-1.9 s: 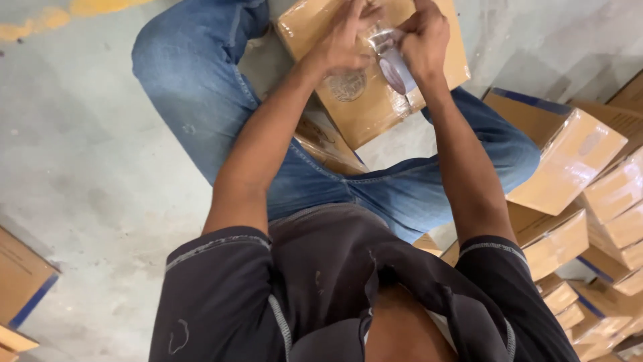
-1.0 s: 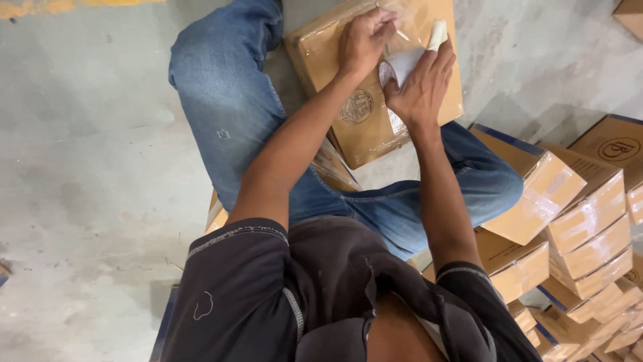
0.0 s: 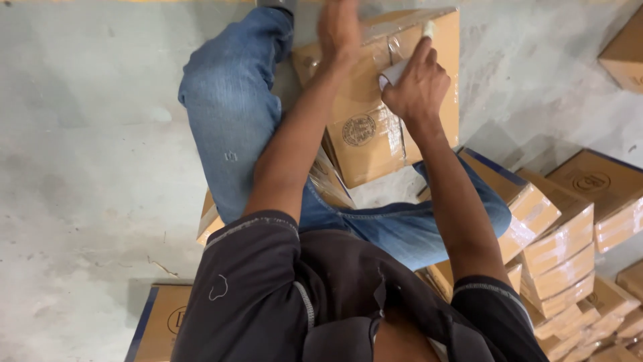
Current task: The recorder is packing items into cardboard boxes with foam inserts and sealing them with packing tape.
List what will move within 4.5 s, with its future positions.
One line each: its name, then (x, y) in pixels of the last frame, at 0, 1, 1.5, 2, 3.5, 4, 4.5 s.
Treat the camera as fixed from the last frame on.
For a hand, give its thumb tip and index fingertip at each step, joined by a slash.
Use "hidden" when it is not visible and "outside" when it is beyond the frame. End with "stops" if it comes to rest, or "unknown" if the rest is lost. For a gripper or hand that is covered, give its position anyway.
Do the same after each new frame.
brown cardboard box with round stamp: (382, 98) (389, 81) (369, 103) (371, 86) (368, 38) (392, 66) (427, 77)
roll of clear packing tape: (396, 77) (386, 68) (388, 157) (381, 140) (410, 141) (453, 102) (385, 116)
right hand: (393, 78)/(423, 46) (378, 82)/(408, 55) (386, 162)/(402, 151) (384, 132)/(405, 119) (431, 135)/(435, 132) (472, 98)/(480, 102) (408, 98)/(439, 77)

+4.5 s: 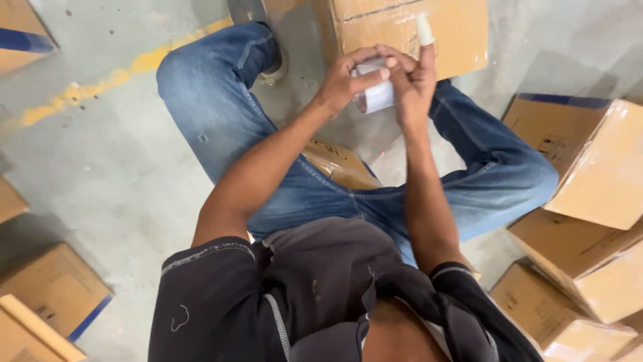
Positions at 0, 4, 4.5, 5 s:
brown cardboard box with round stamp: (407, 32) (451, 69) (446, 58) (454, 57)
roll of clear packing tape: (375, 86) (383, 117) (380, 113) (384, 107)
right hand: (392, 60)/(421, 27) (377, 121)/(400, 106) (375, 105)/(407, 85) (379, 107)/(409, 83)

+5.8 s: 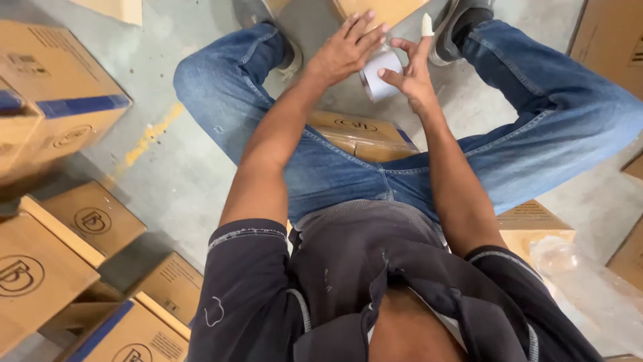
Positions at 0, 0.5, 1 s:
brown cardboard box with round stamp: (380, 10) (369, 14) (360, 23)
roll of clear packing tape: (382, 76) (387, 103) (410, 106)
left hand: (365, 54)/(380, 37) (358, 46)/(374, 31) (333, 50)/(345, 33)
right hand: (381, 73)/(417, 31) (388, 83)/(390, 71) (416, 75)/(413, 60)

